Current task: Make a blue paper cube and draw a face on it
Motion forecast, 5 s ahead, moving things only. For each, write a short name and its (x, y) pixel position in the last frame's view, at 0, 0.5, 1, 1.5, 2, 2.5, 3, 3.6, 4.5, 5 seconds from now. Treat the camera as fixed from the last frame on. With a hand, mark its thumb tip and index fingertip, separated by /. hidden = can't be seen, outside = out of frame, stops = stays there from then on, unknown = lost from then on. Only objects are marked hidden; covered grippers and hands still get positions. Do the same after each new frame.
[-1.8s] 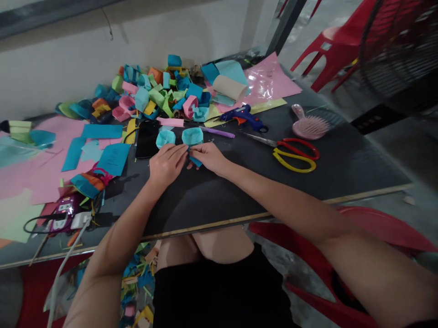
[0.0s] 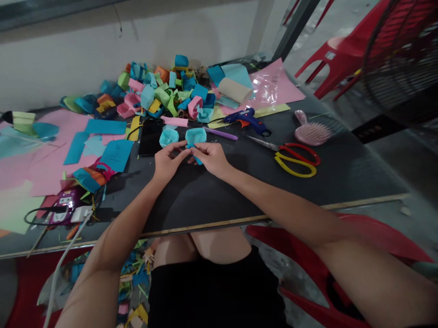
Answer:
left hand: (188, 149)/(187, 145) (185, 151)/(187, 148) (188, 150)/(188, 150) (187, 146)/(186, 147) (187, 149)/(187, 146) (189, 156)/(188, 152) (191, 151)/(192, 148) (192, 149)/(195, 150) (189, 153)/(191, 149) (188, 152)/(189, 153)
right hand: (189, 148)/(184, 152) (189, 153)/(184, 157) (189, 153)/(186, 158) (190, 150)/(189, 150) (192, 149)/(189, 149) (193, 157)/(190, 156) (190, 154)/(193, 151) (190, 155)/(193, 150) (192, 151)/(192, 151) (188, 154)/(186, 147)

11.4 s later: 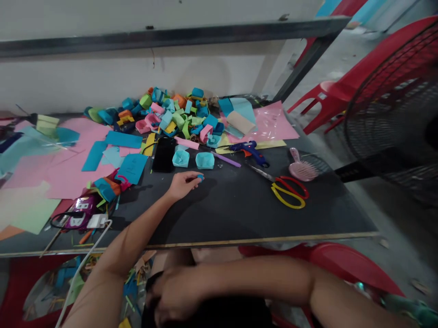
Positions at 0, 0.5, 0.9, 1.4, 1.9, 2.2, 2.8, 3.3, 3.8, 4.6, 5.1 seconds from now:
small folded dark blue paper strip: (201, 177) (194, 166) (195, 168) (195, 168) (198, 168) (198, 171) (198, 169) (198, 174) (198, 174) (197, 170) (199, 176)
left hand: (202, 179)/(202, 176) (193, 168)/(194, 165) (198, 173)/(196, 161) (198, 172)/(198, 166) (200, 174)/(198, 165) (197, 173)/(195, 168) (198, 169)/(198, 165) (201, 172)/(198, 168) (201, 172)/(200, 168) (197, 172)/(192, 167) (198, 178)/(201, 174)

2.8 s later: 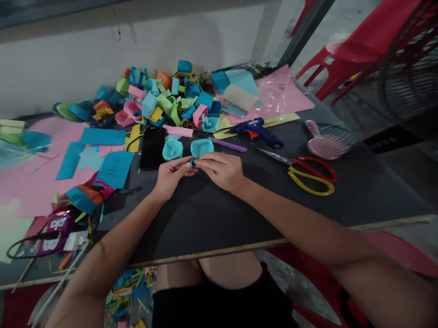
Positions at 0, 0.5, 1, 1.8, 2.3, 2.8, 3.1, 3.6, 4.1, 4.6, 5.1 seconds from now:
small folded dark blue paper strip: (193, 163) (194, 169) (193, 169) (192, 165) (195, 171) (192, 171) (190, 170) (178, 161) (184, 171) (191, 171) (189, 170)
dark blue hot glue gun: (256, 127) (256, 127) (256, 127) (256, 127) (256, 127) (256, 127) (256, 127) (251, 126) (254, 100) (222, 128) (219, 127)
left hand: (192, 163)/(193, 157) (196, 167)/(193, 162) (196, 166)/(196, 161) (191, 167)/(186, 161) (194, 174)/(198, 169) (193, 173)/(187, 185) (191, 173)/(185, 182) (181, 165)/(184, 167) (189, 172)/(178, 177) (190, 169)/(185, 169) (188, 170)/(185, 170)
right hand: (200, 165)/(193, 165) (197, 169)/(195, 169) (196, 167)/(196, 168) (196, 166)/(192, 165) (201, 167)/(195, 172) (198, 172)/(197, 170) (250, 116)/(254, 110) (250, 132)/(264, 129) (247, 115)/(254, 105) (228, 134)/(225, 124) (229, 132)/(222, 122)

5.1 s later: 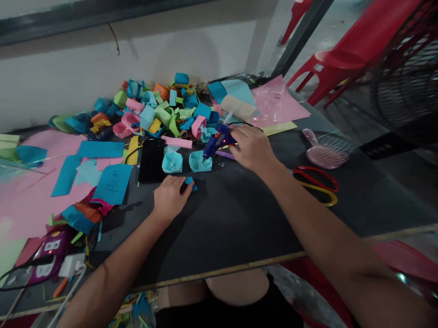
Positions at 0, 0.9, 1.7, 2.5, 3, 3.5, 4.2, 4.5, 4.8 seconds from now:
small folded dark blue paper strip: (191, 183) (191, 183) (191, 182) (191, 183) (191, 183) (189, 180) (198, 157) stops
dark blue hot glue gun: (220, 138) (219, 137) (219, 138) (219, 137) (219, 137) (239, 123) (254, 131) (267, 134) (267, 134)
left hand: (190, 183)/(186, 182) (189, 183)/(186, 181) (189, 182)/(186, 181) (189, 182)/(185, 181) (189, 182)/(185, 181) (185, 179)/(184, 179) (193, 158)/(196, 157) (195, 158)/(198, 158) (196, 161)/(197, 162)
right hand: (230, 144)/(223, 134) (228, 144)/(222, 131) (230, 144)/(221, 135) (232, 143)/(221, 134) (231, 143)/(223, 133) (234, 137)/(248, 114) (243, 135)/(251, 114) (235, 141)/(228, 129) (218, 161)/(205, 157)

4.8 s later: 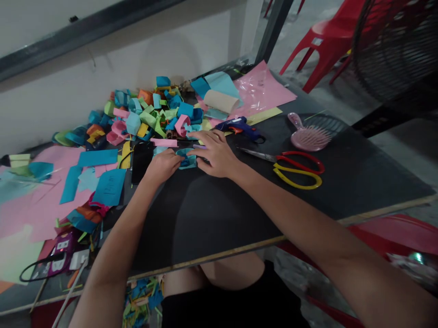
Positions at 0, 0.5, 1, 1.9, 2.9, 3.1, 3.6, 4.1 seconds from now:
small folded dark blue paper strip: (183, 156) (181, 155) (181, 151) (182, 152) (177, 153) (176, 150) (176, 150) (184, 153)
dark blue hot glue gun: (241, 127) (241, 127) (241, 127) (241, 127) (232, 127) (233, 126) (222, 115) (208, 125)
left hand: (181, 160)/(183, 161) (176, 157)/(180, 157) (175, 155)/(179, 152) (178, 155)/(180, 152) (175, 156)/(174, 149) (159, 157)/(157, 150) (174, 155)/(168, 144) (181, 154)/(176, 148)
right hand: (199, 158)/(187, 155) (194, 163)/(187, 162) (189, 160)/(186, 160) (187, 160)/(186, 160) (228, 133)/(241, 118) (230, 134)/(243, 127) (221, 127)/(229, 114) (212, 135)/(214, 118)

